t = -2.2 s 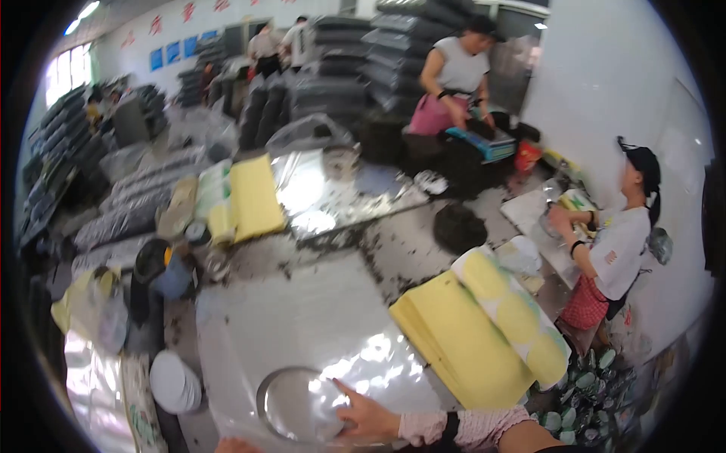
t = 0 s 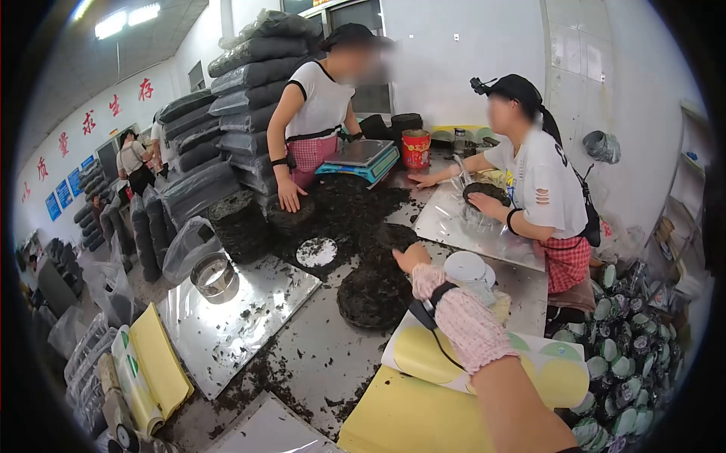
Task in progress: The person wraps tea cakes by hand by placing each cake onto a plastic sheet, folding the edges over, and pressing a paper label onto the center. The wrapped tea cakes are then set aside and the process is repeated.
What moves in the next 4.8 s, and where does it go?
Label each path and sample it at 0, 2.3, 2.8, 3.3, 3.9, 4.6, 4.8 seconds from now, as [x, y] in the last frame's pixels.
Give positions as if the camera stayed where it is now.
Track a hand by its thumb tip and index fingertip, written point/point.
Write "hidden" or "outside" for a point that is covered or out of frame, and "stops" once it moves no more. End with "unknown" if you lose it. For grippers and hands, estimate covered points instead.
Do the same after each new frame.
dark round tea cake: [373, 294] hidden hidden hidden [263, 424] outside outside

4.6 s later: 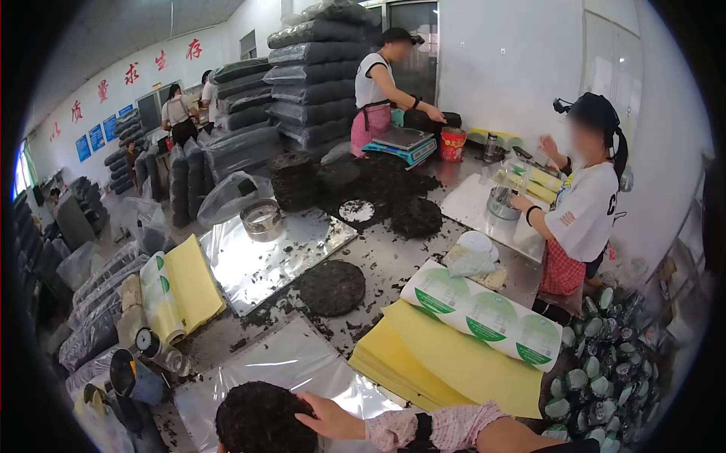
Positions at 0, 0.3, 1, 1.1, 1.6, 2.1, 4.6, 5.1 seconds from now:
dark round tea cake: [264, 420] [274, 427] [274, 432] [274, 433] [270, 434] [271, 433] hidden [277, 434]

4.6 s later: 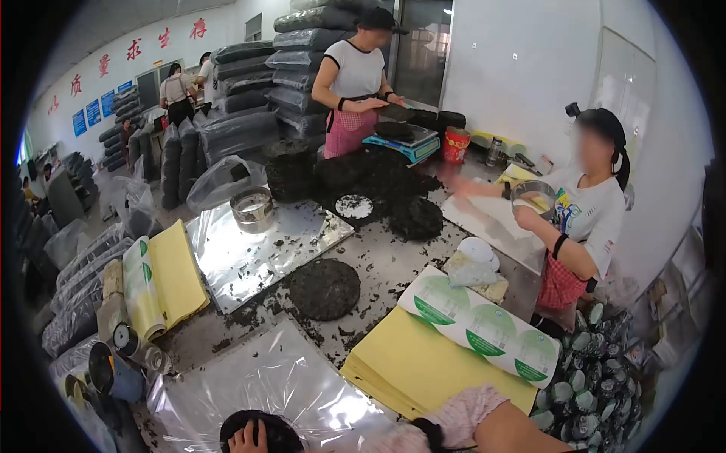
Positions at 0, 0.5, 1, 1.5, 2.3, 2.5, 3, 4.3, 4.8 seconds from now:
dark round tea cake: [324, 289] [324, 289] [324, 289] [324, 289] [322, 287] [320, 288] [279, 300] [249, 449] [257, 444]
clear plastic sheet: [267, 396] [267, 396] [267, 396] [267, 396] [267, 396] [267, 396] [267, 396] [267, 396] [264, 446]

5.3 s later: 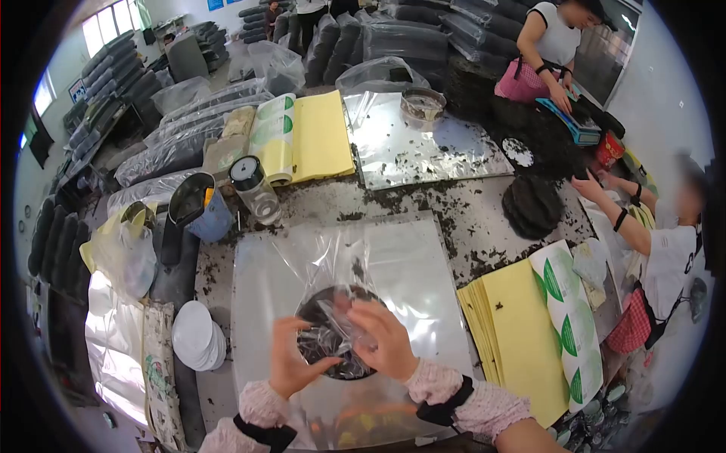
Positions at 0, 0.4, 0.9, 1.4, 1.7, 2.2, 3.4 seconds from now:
dark round tea cake: [340, 331] [350, 328] [353, 332] [360, 333] [362, 334] [332, 323] [350, 334]
clear plastic sheet: [339, 317] [349, 328] [343, 328] [332, 322] [331, 320] [322, 316] [353, 328]
round green and white label: [583, 377] [583, 377] [583, 377] [583, 377] [585, 374] [376, 329] [347, 334]
left hand: [344, 361]/[319, 323] [356, 333]/[345, 320] [366, 352]/[361, 310] [369, 354]/[365, 309] [371, 356]/[365, 310] [375, 351]/[369, 315] [323, 329]/[316, 308]
right hand: [350, 340]/[354, 309] [366, 305]/[369, 268] [372, 343]/[371, 329] [570, 398]/[578, 387] [589, 391]/[589, 387] [397, 370]/[407, 322] [332, 357]/[324, 317]

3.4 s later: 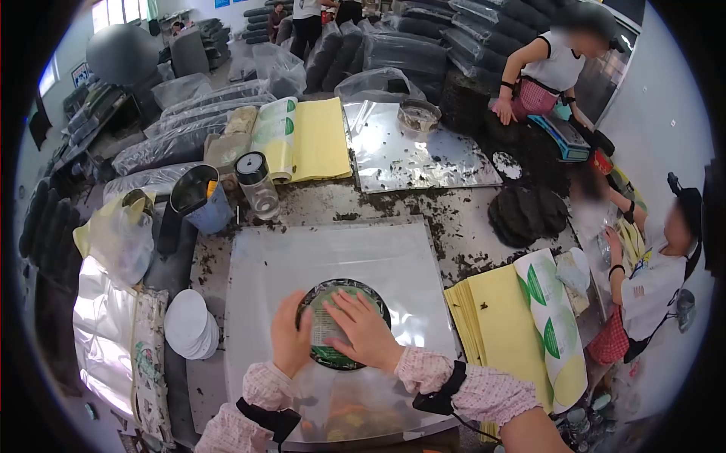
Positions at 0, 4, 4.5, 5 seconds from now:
dark round tea cake: [517, 215] hidden hidden [448, 224]

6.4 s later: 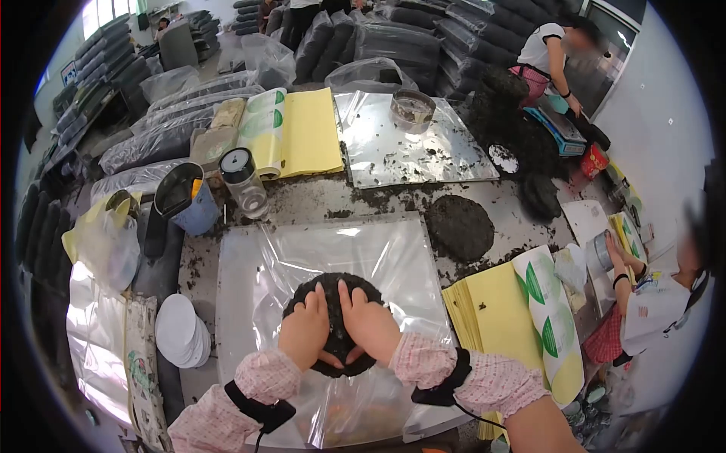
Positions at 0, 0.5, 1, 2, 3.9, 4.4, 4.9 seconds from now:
dark round tea cake: [459, 228] [459, 228] [459, 228] [340, 325] [349, 316] [356, 316] [363, 316]
clear plastic sheet: [336, 334] [336, 334] [336, 334] [336, 334] [346, 271] [350, 292] [354, 311]
left hand: [332, 359]/[316, 288] [331, 357]/[319, 292] [352, 353]/[353, 303] [309, 325]/[309, 299] [337, 350]/[335, 330] unknown
right hand: [354, 343]/[347, 282] [347, 334]/[344, 297] [401, 286]/[413, 266] [321, 361]/[315, 309] [363, 346]/[383, 300] unknown

